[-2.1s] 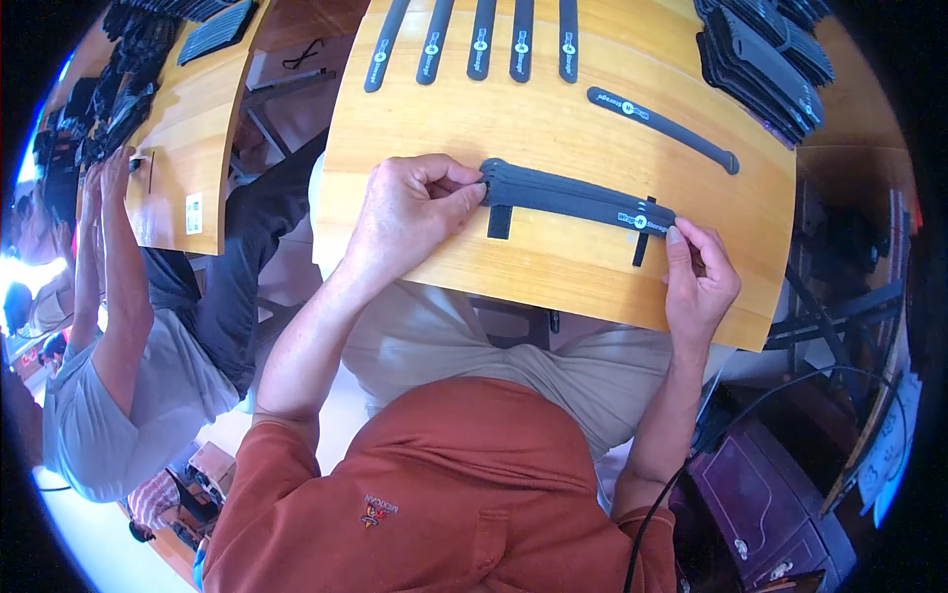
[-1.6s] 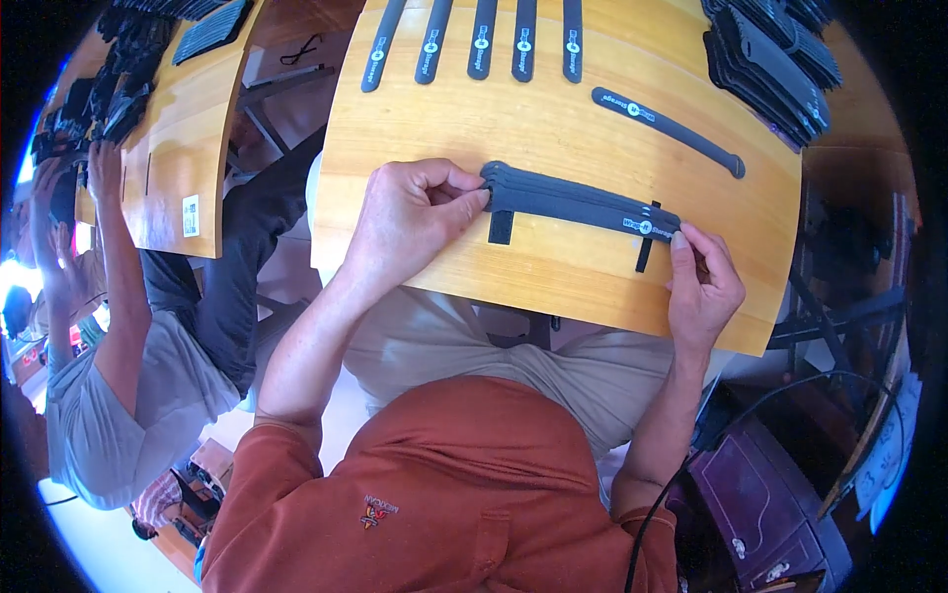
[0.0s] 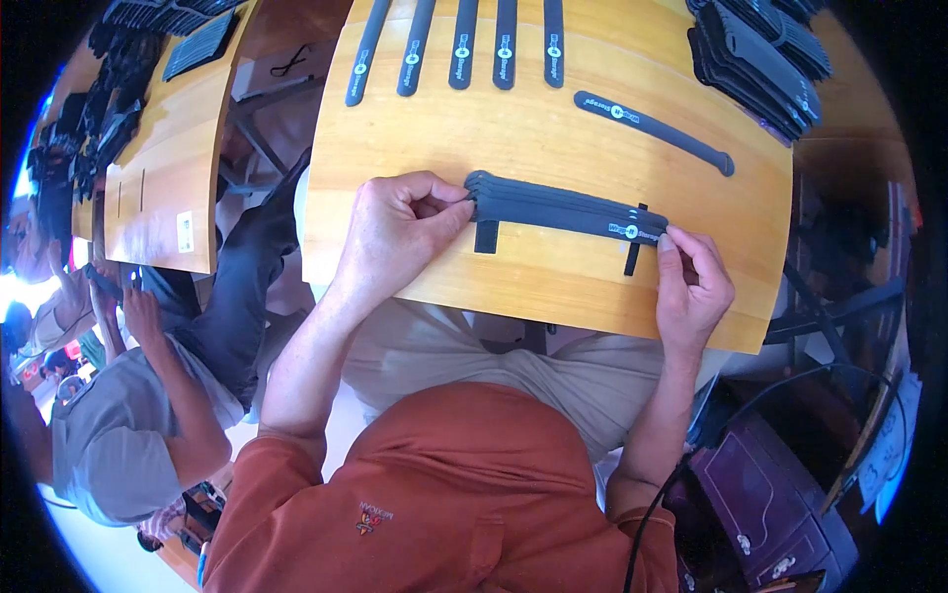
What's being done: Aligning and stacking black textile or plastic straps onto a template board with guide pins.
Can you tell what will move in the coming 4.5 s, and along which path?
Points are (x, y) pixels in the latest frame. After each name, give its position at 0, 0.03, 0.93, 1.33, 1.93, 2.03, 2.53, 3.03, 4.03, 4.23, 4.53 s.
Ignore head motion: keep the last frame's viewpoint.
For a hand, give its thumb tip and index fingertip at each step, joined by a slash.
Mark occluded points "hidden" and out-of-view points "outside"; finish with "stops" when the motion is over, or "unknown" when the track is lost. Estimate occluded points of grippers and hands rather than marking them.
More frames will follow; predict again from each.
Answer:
left hand: (466, 207)/(463, 205) (465, 208)/(462, 205) (463, 207)/(462, 202) (465, 206)/(462, 204) (466, 208)/(465, 204) (466, 209)/(465, 204) (464, 201)/(462, 199) (464, 198)/(461, 196) (463, 195)/(459, 190) (464, 192)/(461, 184) (465, 216)/(469, 199)
right hand: (666, 240)/(668, 227) (666, 240)/(668, 227) (662, 239)/(665, 231) (663, 238)/(666, 229) (665, 241)/(666, 231) (666, 240)/(666, 232) (664, 242)/(665, 232) (665, 241)/(664, 232) (597, 261)/(625, 218) (604, 262)/(629, 221) (613, 239)/(626, 203)

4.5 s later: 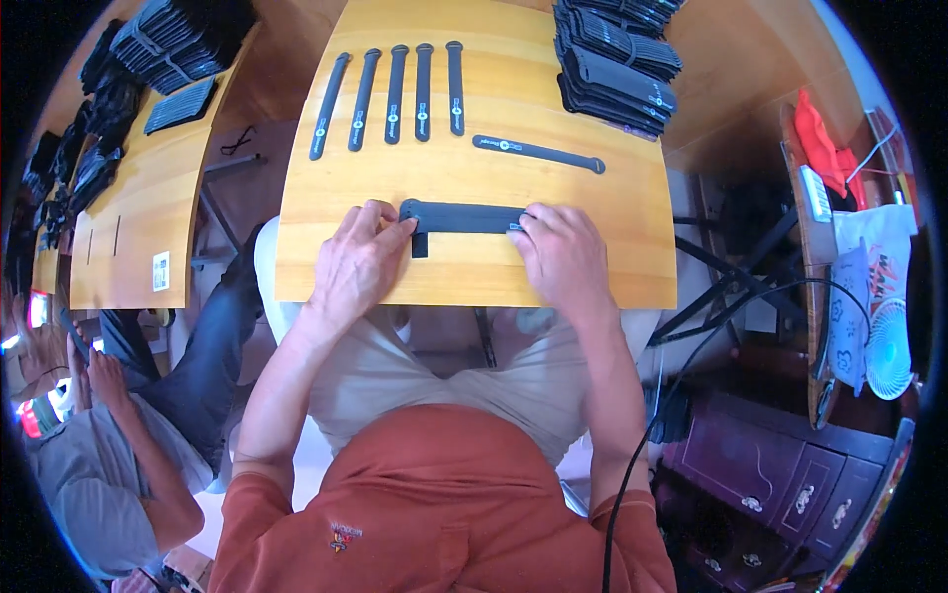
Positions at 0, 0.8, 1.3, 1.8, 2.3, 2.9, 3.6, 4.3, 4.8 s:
black strap with logo: (541, 153) (568, 149) (480, 270) (485, 249) (480, 235) stops
left hand: (403, 239)/(405, 226) (405, 267)/(404, 216) (421, 292)/(424, 292) (415, 255)/(415, 250) (405, 231)/(404, 230) (403, 235)/(403, 233) stops
right hand: (518, 239)/(524, 212) (571, 172)/(575, 155) (552, 249)/(545, 237) (560, 246)/(560, 238) (559, 239)/(558, 231) stops

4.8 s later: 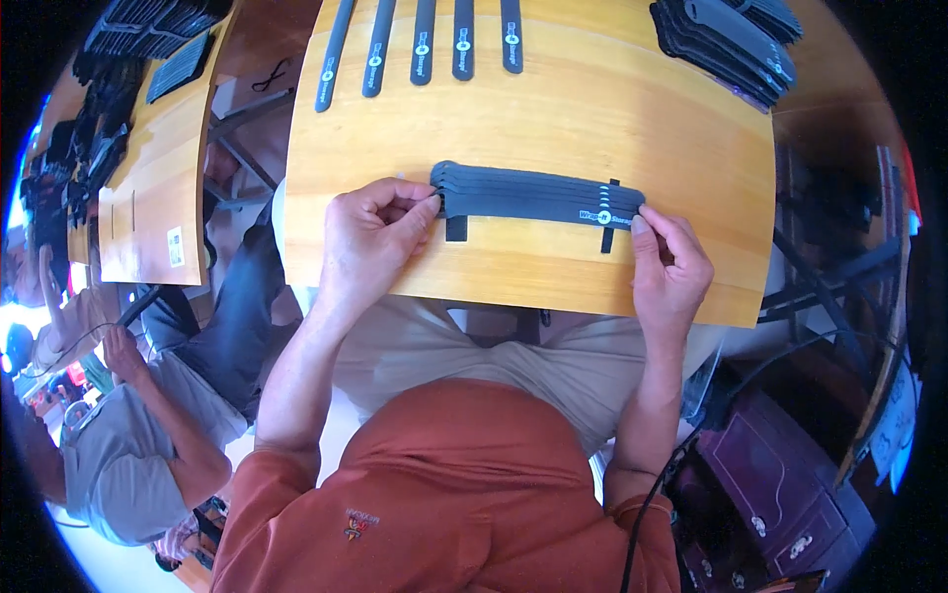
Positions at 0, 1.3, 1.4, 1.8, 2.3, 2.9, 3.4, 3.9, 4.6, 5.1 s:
right hand: (638, 220)/(642, 210) (639, 220)/(642, 210) (639, 219)/(641, 208) (639, 220)/(642, 210) (636, 220)/(640, 210) (634, 221)/(637, 212) (626, 219)/(631, 202) (485, 244)/(496, 196) (556, 250)/(578, 202) (585, 214)/(599, 181)

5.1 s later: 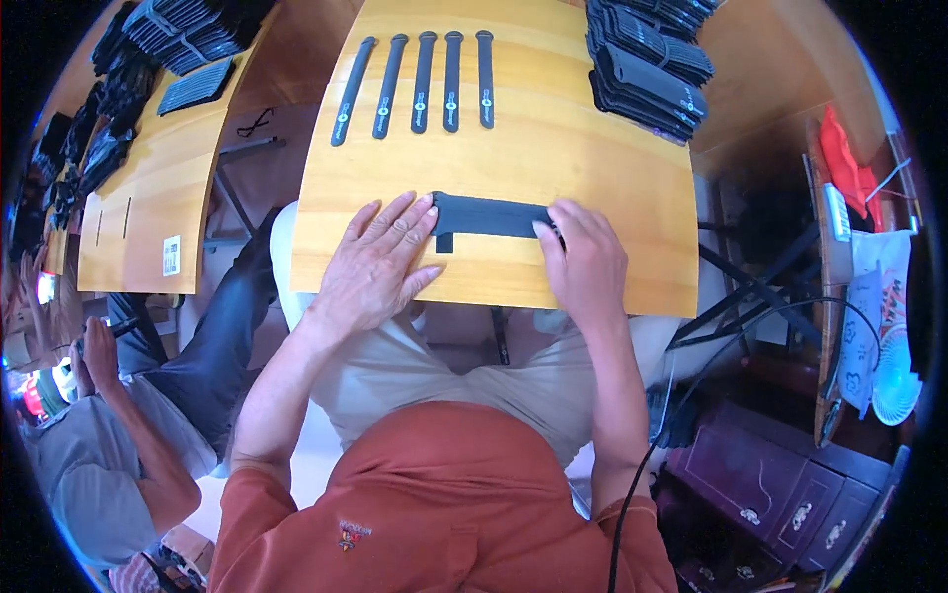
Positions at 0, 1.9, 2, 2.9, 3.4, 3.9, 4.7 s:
black strap with logo: (486, 79) (503, 255) (502, 253) (509, 224) (512, 222) (510, 225) (517, 220)
left hand: (434, 270)/(429, 211) (419, 251)/(422, 242) (420, 249)/(423, 241) (423, 231)/(424, 228) stops
right hand: (542, 235)/(552, 210) (584, 261)/(588, 256) (584, 260)/(587, 255) (583, 246)/(587, 240) (583, 246)/(585, 241) unknown

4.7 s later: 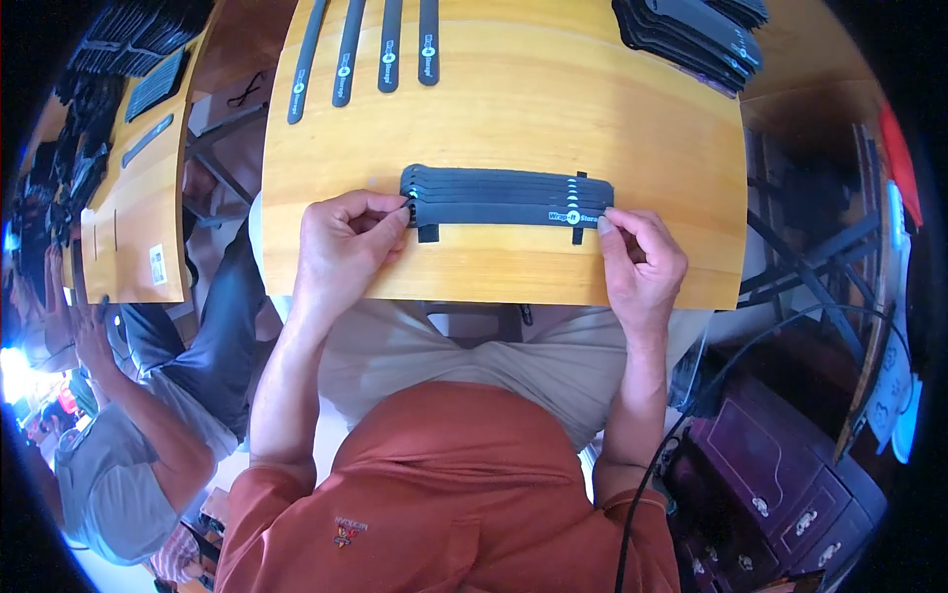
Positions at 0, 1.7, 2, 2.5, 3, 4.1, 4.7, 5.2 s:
left hand: (404, 212)/(407, 210) (406, 210)/(407, 207) (405, 208)/(407, 208) (405, 206)/(407, 206) (407, 201)/(408, 201) (409, 228)/(413, 201) (425, 253)/(424, 208) (418, 266)/(412, 208)
right hand: (606, 224)/(609, 216) (605, 220)/(610, 213) (604, 219)/(608, 213) (602, 220)/(606, 212) (512, 237)/(526, 199) (557, 250)/(587, 207) (465, 259)/(480, 199) (450, 148)/(459, 113)

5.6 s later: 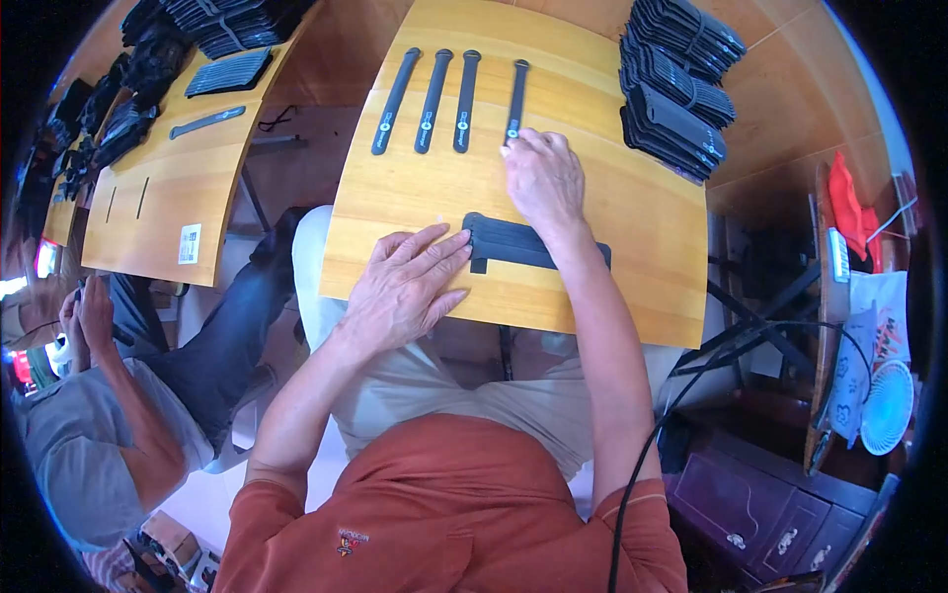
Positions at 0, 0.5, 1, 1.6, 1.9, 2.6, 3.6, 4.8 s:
black strap with logo: (517, 102) (529, 218) (514, 309) (534, 279) (537, 263) stops
left hand: (462, 297)/(465, 249) (486, 309)/(484, 263) (455, 283)/(460, 281) (453, 269)/(454, 261) (457, 252)/(459, 247) (455, 251)/(453, 254) stops
right hand: (509, 155)/(513, 149) (599, 308)/(604, 290) (584, 336)/(589, 319) (597, 295)/(599, 286) (605, 281)/(604, 271) stops

